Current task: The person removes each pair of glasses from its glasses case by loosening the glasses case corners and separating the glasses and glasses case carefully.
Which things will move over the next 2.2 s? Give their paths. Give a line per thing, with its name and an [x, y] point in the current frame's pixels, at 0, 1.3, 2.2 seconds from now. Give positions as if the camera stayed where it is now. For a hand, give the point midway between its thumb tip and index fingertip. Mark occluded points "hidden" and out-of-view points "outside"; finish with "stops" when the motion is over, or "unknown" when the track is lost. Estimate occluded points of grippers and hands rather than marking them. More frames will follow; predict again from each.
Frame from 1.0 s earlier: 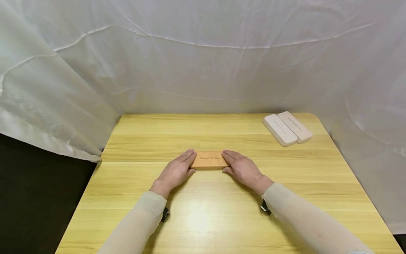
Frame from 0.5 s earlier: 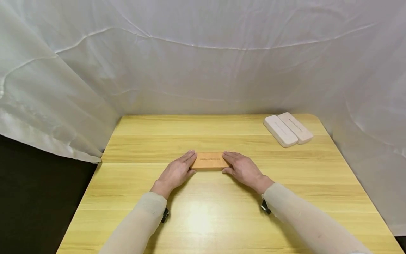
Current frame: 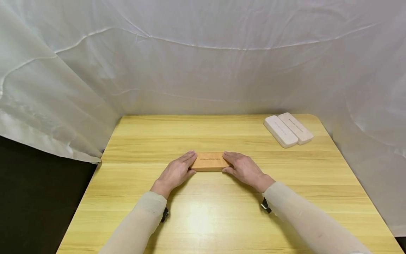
right hand: [224, 163] [224, 158] [225, 148]

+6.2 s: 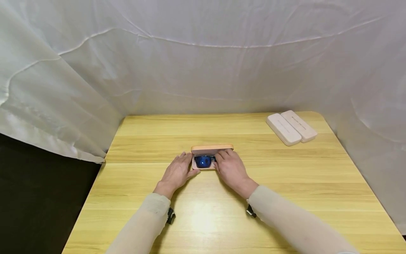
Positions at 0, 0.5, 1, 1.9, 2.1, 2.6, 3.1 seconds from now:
blue-lens sunglasses: [210, 161] [210, 161] [210, 161] [211, 161] [211, 161] [213, 160] [224, 160]
right hand: [217, 160] [216, 157] [216, 159] [217, 160] [217, 160] [220, 161] [232, 163]

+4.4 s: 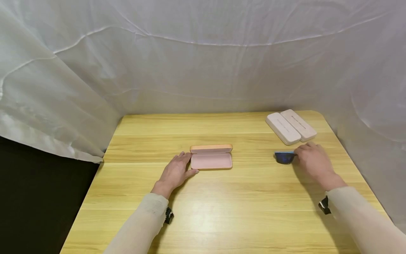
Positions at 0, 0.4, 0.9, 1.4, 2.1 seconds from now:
blue-lens sunglasses: [291, 157] [296, 155] [296, 155] [297, 154] [315, 154]
right hand: [298, 157] [303, 154] [303, 154] [304, 154] [284, 148]

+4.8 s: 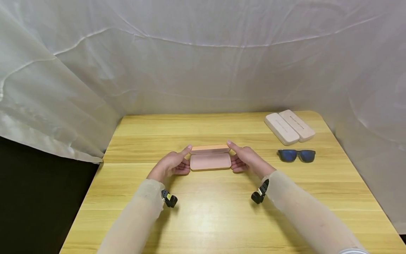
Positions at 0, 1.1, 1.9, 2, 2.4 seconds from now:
left hand: [192, 155] [192, 157] [193, 163] stops
right hand: [230, 151] [231, 154] [229, 161] stops

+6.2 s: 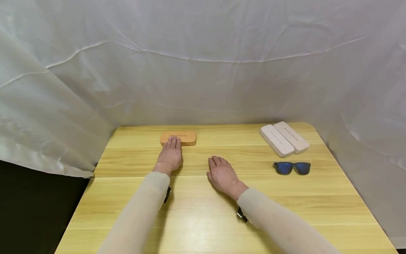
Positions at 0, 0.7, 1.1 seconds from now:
right hand: [210, 165] [226, 166] [255, 148]

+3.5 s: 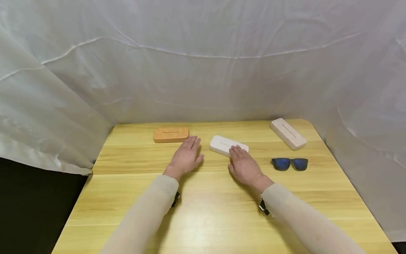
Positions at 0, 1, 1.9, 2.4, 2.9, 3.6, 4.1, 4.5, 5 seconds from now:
white glasses case: [229, 147] [216, 159] [210, 172] stops
left hand: [202, 147] [202, 165] [195, 179] [195, 177] [195, 174] stops
right hand: [231, 156] [220, 170] [217, 182] [225, 176] stops

